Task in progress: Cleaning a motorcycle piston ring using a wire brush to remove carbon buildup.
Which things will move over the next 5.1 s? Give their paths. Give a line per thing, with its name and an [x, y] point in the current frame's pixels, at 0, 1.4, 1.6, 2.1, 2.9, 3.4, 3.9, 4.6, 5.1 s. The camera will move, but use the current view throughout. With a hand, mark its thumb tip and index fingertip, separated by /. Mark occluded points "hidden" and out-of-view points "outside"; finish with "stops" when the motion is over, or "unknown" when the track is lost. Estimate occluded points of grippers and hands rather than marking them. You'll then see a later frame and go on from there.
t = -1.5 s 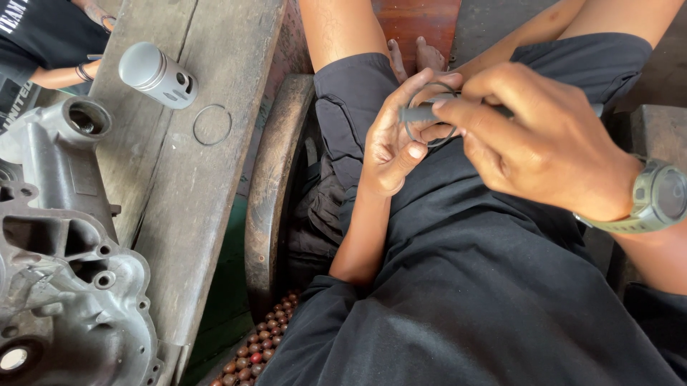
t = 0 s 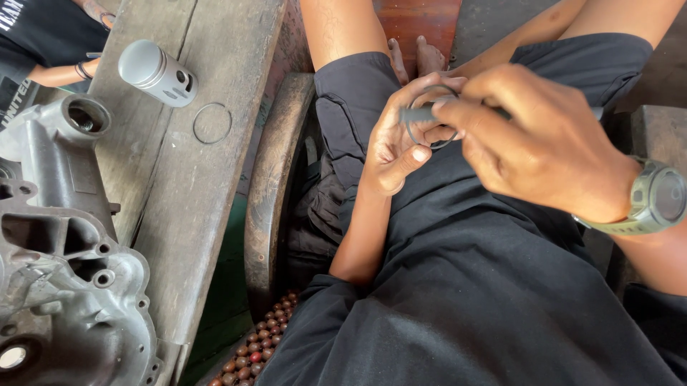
left hand: [424, 147]/[434, 78] [421, 146]/[432, 77] [426, 149]/[433, 75] [403, 143]/[424, 73] stops
right hand: [470, 114]/[449, 106] [468, 126]/[444, 118] [477, 105]/[454, 95] [470, 113]/[449, 102] [460, 126]/[443, 113] [463, 127]/[444, 113] [475, 114]/[450, 103] [463, 126]/[448, 107] [465, 123]/[442, 114]

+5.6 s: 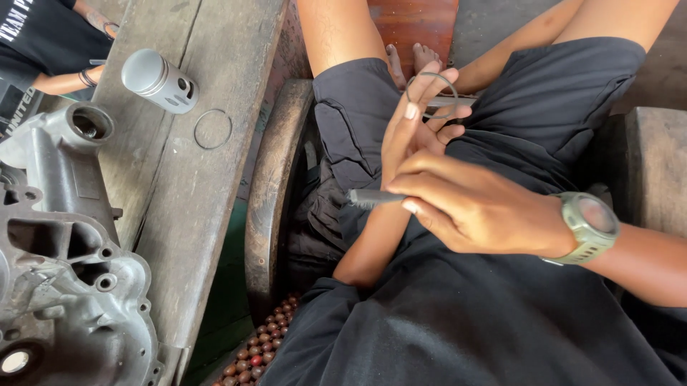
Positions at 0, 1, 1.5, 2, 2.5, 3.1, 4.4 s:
small dark gray wire brush: [376, 197] [375, 212] [376, 204] [424, 98] [417, 115] [426, 103] [427, 99]
left hand: [414, 104]/[435, 67] [409, 97]/[422, 66] [407, 99]/[418, 65] [423, 119]/[435, 72] [414, 126]/[434, 76] [413, 125]/[435, 85] [414, 125]/[432, 77]
right hand: [409, 209]/[389, 190] [399, 215]/[386, 206] [402, 206]/[394, 197] [445, 97]/[441, 85] [431, 115]/[426, 104] [445, 99]/[438, 95] [449, 93]/[440, 89]

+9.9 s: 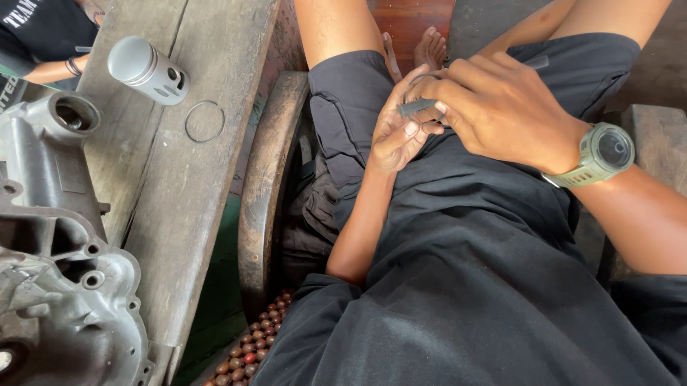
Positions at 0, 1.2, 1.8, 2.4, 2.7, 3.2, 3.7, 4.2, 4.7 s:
small dark gray wire brush: [423, 105] [433, 94] [433, 94] [423, 105] [425, 103] [430, 96] [422, 104] [433, 92] [422, 104]
right hand: [443, 101]/[426, 93] [460, 91]/[443, 83] [454, 93]/[442, 83] [447, 103]/[429, 93] [445, 103]/[426, 92] [457, 91]/[440, 83] [441, 102]/[424, 92] [459, 88]/[442, 80] [442, 99]/[427, 90]

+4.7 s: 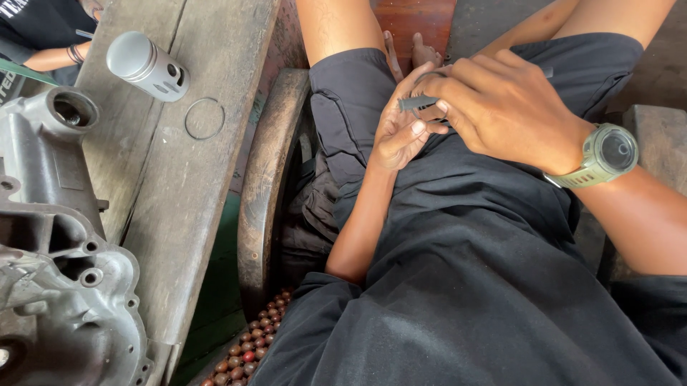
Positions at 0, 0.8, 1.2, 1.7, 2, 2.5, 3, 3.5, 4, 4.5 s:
small dark gray wire brush: [424, 102] [434, 96] [439, 92] [433, 93] [436, 92] [425, 103] [436, 89] [422, 104] [435, 88] [424, 101]
right hand: [445, 97]/[429, 88] [461, 93]/[451, 88] [465, 87]/[458, 82] [453, 91]/[439, 82] [461, 88]/[442, 78] [449, 99]/[428, 90] [456, 83]/[446, 75] [443, 99]/[431, 91] [460, 84]/[445, 73] [444, 98]/[430, 88]

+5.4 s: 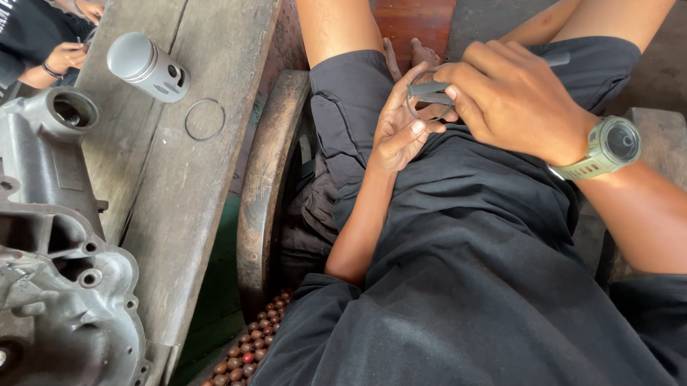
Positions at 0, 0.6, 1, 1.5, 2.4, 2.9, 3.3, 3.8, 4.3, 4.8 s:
small dark gray wire brush: [435, 89] [435, 89] [435, 89] [424, 103] [436, 88] [421, 103] [426, 98] [433, 88] [426, 99] [432, 89]
right hand: [459, 86]/[444, 78] [460, 87]/[446, 76] [459, 87]/[444, 77] [447, 100]/[430, 89] [457, 84]/[448, 75] [444, 103]/[432, 94] [449, 98]/[439, 90] [455, 84]/[443, 76] [448, 100]/[431, 87] [456, 84]/[441, 76]

